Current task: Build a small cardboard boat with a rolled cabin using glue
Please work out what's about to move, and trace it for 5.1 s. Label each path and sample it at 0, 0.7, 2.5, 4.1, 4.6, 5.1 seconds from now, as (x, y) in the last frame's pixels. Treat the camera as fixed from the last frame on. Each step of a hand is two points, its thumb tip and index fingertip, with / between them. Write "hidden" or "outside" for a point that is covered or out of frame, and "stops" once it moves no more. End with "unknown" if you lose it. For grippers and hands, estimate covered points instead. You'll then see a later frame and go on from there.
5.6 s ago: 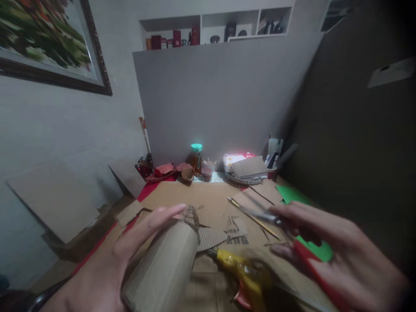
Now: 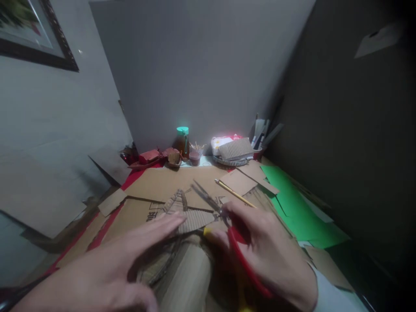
rolled cardboard cabin: (185, 277) (185, 277) (185, 277) hidden (232, 254) (228, 292)
red-handled scissors: (229, 227) (224, 225) (248, 201) (260, 207) (263, 213) (253, 235)
left hand: (156, 300)/(178, 222) (199, 222)/(186, 198) outside/(168, 256) unknown
right hand: (217, 231)/(227, 232) (228, 230)/(220, 206) (230, 202)/(238, 193) (249, 220)/(232, 200) (260, 267)/(232, 195) outside/(230, 226)

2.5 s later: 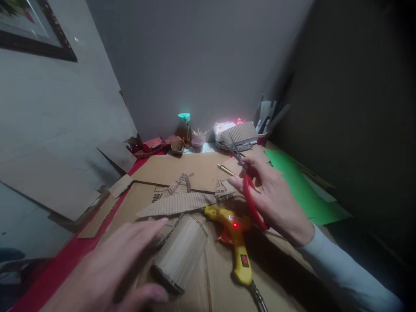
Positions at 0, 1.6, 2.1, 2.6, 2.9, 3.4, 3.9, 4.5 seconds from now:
rolled cardboard cabin: (180, 252) hidden (224, 207) (215, 232) (206, 223) (182, 189) (173, 211) (183, 221)
red-handled scissors: (247, 178) (274, 175) (277, 178) (256, 197) (262, 178) (248, 179) (228, 194) (216, 208)
right hand: (229, 179)/(237, 171) (243, 186)/(229, 175) (250, 223)/(230, 169) (256, 275)/(225, 193) (269, 221)/(229, 168) (236, 179)/(239, 174) (225, 214)/(218, 191) (219, 228)/(211, 198)

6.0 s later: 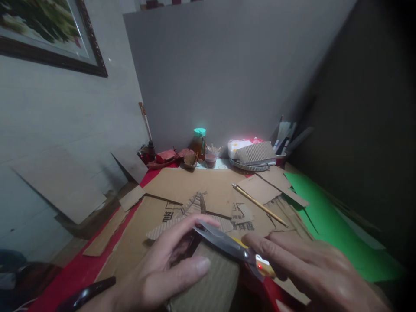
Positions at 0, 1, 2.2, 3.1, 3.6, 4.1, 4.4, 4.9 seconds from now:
rolled cardboard cabin: (208, 277) (189, 215) (128, 179) (135, 200) (155, 207) (147, 195) (139, 195) (152, 198)
red-handled scissors: (247, 260) (260, 230) (291, 235) stops
curved corrugated cardboard scrap: (170, 226) (170, 226) (170, 226) (170, 226) (160, 295) (177, 267) (199, 243) (173, 297)
left hand: (213, 256)/(221, 229) (180, 205)/(175, 184) (105, 172)/(130, 161) (118, 198)/(126, 185) (136, 202)/(145, 188) (124, 193)/(137, 181) (115, 192)/(127, 177) (129, 191)/(143, 179)
right hand: (268, 273)/(255, 267) (250, 234)/(245, 220) (198, 271)/(199, 280) outside (195, 279)/(193, 271) (211, 235)/(208, 244) (222, 226)/(215, 226) (184, 256)/(199, 244)

